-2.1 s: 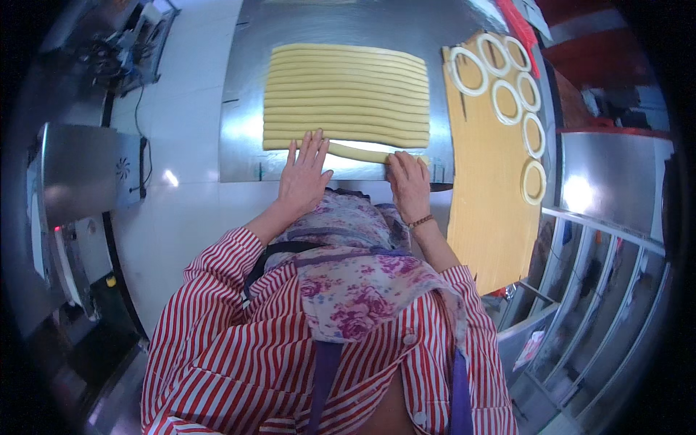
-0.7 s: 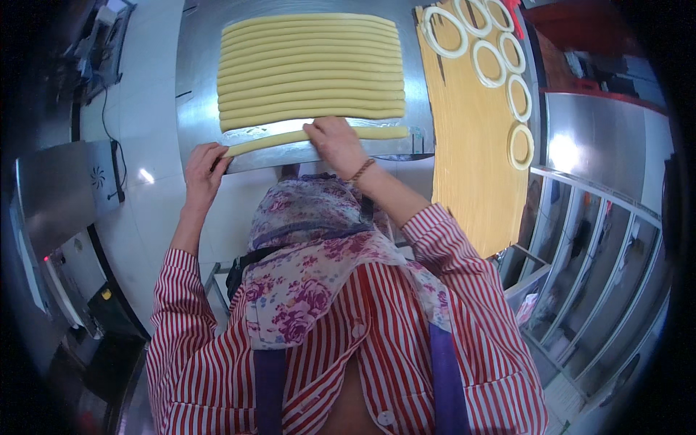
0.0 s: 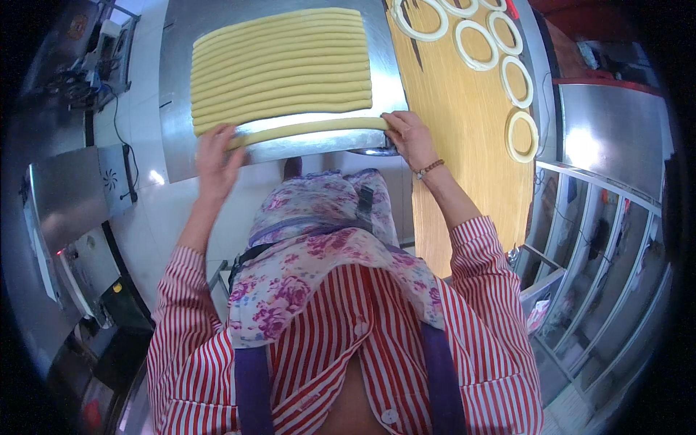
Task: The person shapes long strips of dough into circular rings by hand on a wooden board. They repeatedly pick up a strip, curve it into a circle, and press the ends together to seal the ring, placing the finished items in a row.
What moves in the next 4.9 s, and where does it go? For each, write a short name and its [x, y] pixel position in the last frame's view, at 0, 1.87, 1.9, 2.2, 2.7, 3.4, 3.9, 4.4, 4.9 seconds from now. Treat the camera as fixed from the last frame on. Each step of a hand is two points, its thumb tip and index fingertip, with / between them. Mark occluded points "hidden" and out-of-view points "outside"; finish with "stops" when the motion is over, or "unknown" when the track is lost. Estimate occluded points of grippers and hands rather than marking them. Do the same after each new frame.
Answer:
yellow dough strip: [302, 127] [433, 118] [456, 114] [532, 88] [523, 85] [528, 81] [527, 77] [526, 75] [523, 72]
left hand: [242, 147]/[239, 127] [348, 73]/[358, 62] [381, 65]/[390, 55] [498, 65]/[500, 54] [510, 73]/[502, 64] [522, 77]/[527, 72] [498, 76]/[508, 79] [499, 84]/[506, 85] [504, 78]/[507, 78]
right hand: [387, 131]/[383, 114] [490, 153]/[493, 145] [505, 153]/[508, 145] [535, 151]/[537, 152] [526, 118]/[528, 126] [530, 99]/[535, 98] [516, 124]/[518, 115] [506, 100]/[512, 92] [499, 85]/[507, 84]

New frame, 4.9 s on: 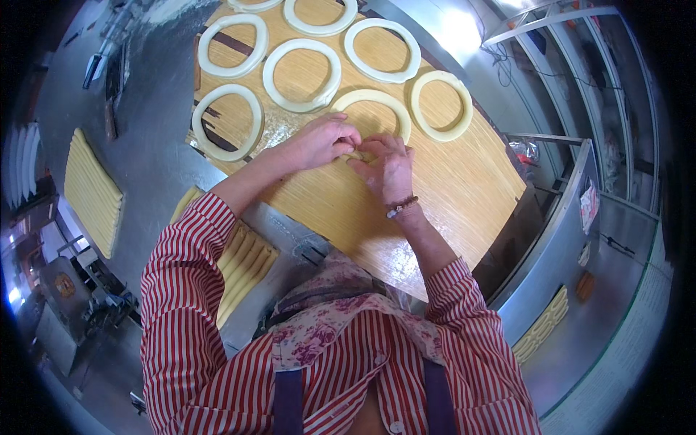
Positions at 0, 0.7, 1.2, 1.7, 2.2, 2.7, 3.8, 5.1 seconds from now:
left hand: [351, 152]/[355, 145] [356, 171]/[361, 155] [361, 171]/[363, 157] [352, 160]/[357, 154] [356, 155]/[356, 149] [355, 157]/[356, 152] [350, 164]/[356, 153] [357, 161]/[357, 155]
right hand: [353, 164]/[361, 150] [379, 179]/[374, 163] [379, 167]/[380, 160] [374, 167]/[375, 160] [373, 156]/[374, 153] [370, 159]/[369, 150] [377, 171]/[376, 158] [376, 161]/[373, 153]

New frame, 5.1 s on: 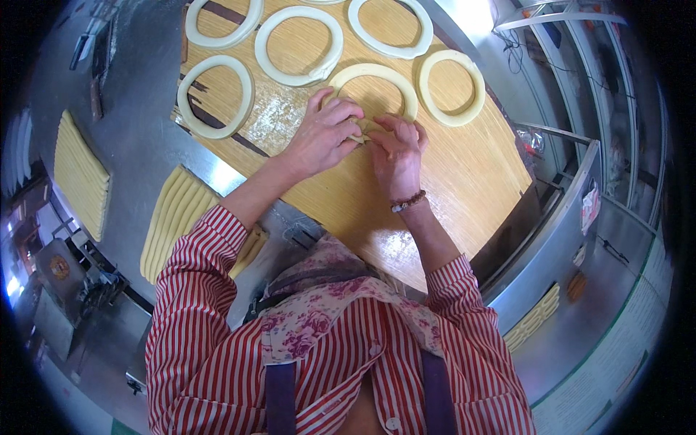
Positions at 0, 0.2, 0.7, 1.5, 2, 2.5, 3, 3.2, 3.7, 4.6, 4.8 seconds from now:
yellow dough strip: [375, 70] [375, 69] [372, 69] [378, 69] [379, 68] [379, 69] [383, 75] [388, 83] [387, 75] [375, 73] [376, 73]
left hand: [352, 143]/[352, 137] [356, 143]/[354, 138] [341, 144]/[353, 124] [355, 129]/[375, 108] [364, 133]/[374, 118] [350, 184]/[367, 157] [351, 83]/[362, 62] [358, 90]/[367, 71] [352, 155]/[364, 138] [343, 150]/[359, 130] [342, 151]/[366, 127]
right hand: [374, 144]/[371, 136] [371, 143]/[366, 135] [358, 144]/[365, 135] [367, 153]/[369, 144] [394, 169]/[393, 156] [420, 128]/[428, 112] [404, 96]/[407, 81] [409, 105]/[413, 88] [378, 158]/[381, 137] [364, 162]/[361, 141] [366, 164]/[360, 146]

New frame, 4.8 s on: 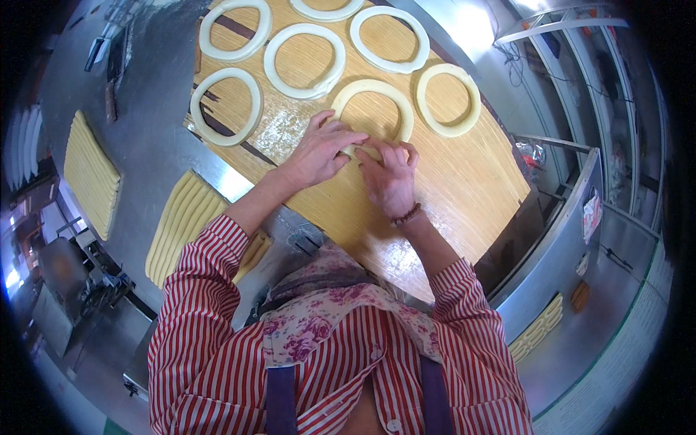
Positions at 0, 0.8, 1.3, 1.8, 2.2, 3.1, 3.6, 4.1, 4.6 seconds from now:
yellow dough strip: [374, 85] [375, 85] [385, 92] [390, 79] [384, 153] [373, 150] [372, 153] [375, 145] [373, 147]
left hand: [343, 158]/[365, 135] [352, 166]/[367, 146] [357, 102]/[361, 81] [364, 88]/[366, 71] [330, 139]/[357, 136] [375, 93]/[381, 75] [363, 89]/[371, 67] [356, 135]/[357, 125] [374, 128]/[376, 99]
right hand: [365, 170]/[360, 153] [410, 144]/[412, 131] [402, 116]/[406, 100] [406, 109]/[409, 98] [419, 161]/[407, 146] [393, 102]/[402, 87] [400, 108]/[407, 94] [396, 135]/[400, 122] [377, 88]/[385, 71]

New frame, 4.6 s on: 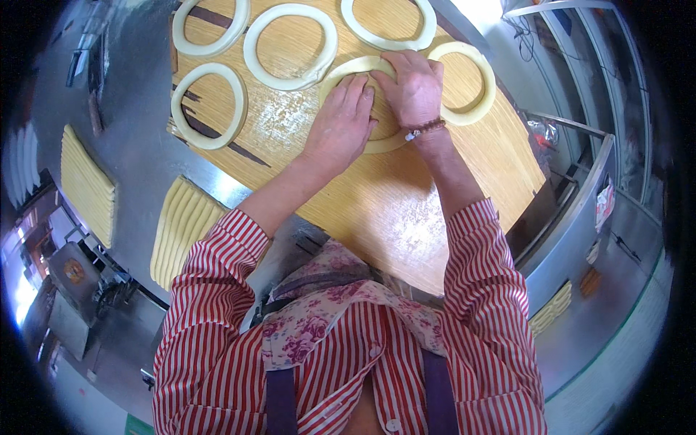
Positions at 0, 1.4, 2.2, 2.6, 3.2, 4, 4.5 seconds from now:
yellow dough strip: [370, 147] [369, 141] [391, 194] stops
yellow dough strip: hidden hidden [232, 328] [230, 327] [224, 343] [240, 348] [252, 329]
left hand: [373, 121]/[373, 88] [341, 139]/[352, 120] [272, 289]/[263, 278] [244, 307]/[222, 299] [236, 333]/[222, 324] [229, 341]/[224, 339] [236, 328]/[228, 326]
right hand: [376, 74]/[383, 55] [383, 138]/[384, 118] [308, 263]/[298, 258] [255, 298]/[238, 292] [258, 312]/[239, 310] [278, 308]/[268, 300] [282, 281]/[271, 277]

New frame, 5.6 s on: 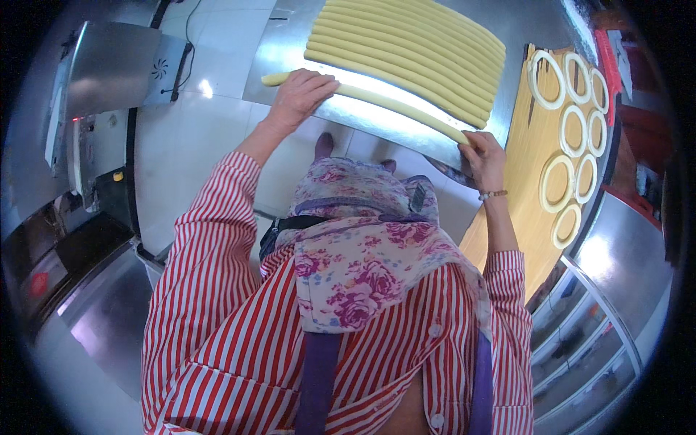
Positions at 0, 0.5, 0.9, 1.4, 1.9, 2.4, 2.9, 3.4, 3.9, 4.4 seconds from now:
yellow dough strip: [375, 99] [382, 112] [348, 90] [419, 100] [560, 144] [577, 129] [587, 126] [580, 122] stops
left hand: [331, 97]/[339, 85] [307, 99]/[310, 82] [276, 90]/[278, 80] [303, 85]/[306, 69] [497, 69]/[502, 60] [548, 115]/[542, 100] [555, 111]/[557, 107] [536, 125]/[545, 131] [542, 130]/[546, 131] [545, 134]/[543, 129]
right hand: [463, 148]/[466, 135] [364, 125]/[363, 103] [331, 94]/[327, 83] [461, 131]/[462, 124] [555, 186]/[556, 181] [550, 165]/[553, 170] [560, 158]/[561, 161] [541, 150]/[545, 146] [540, 142]/[545, 139] [537, 137]/[543, 139]

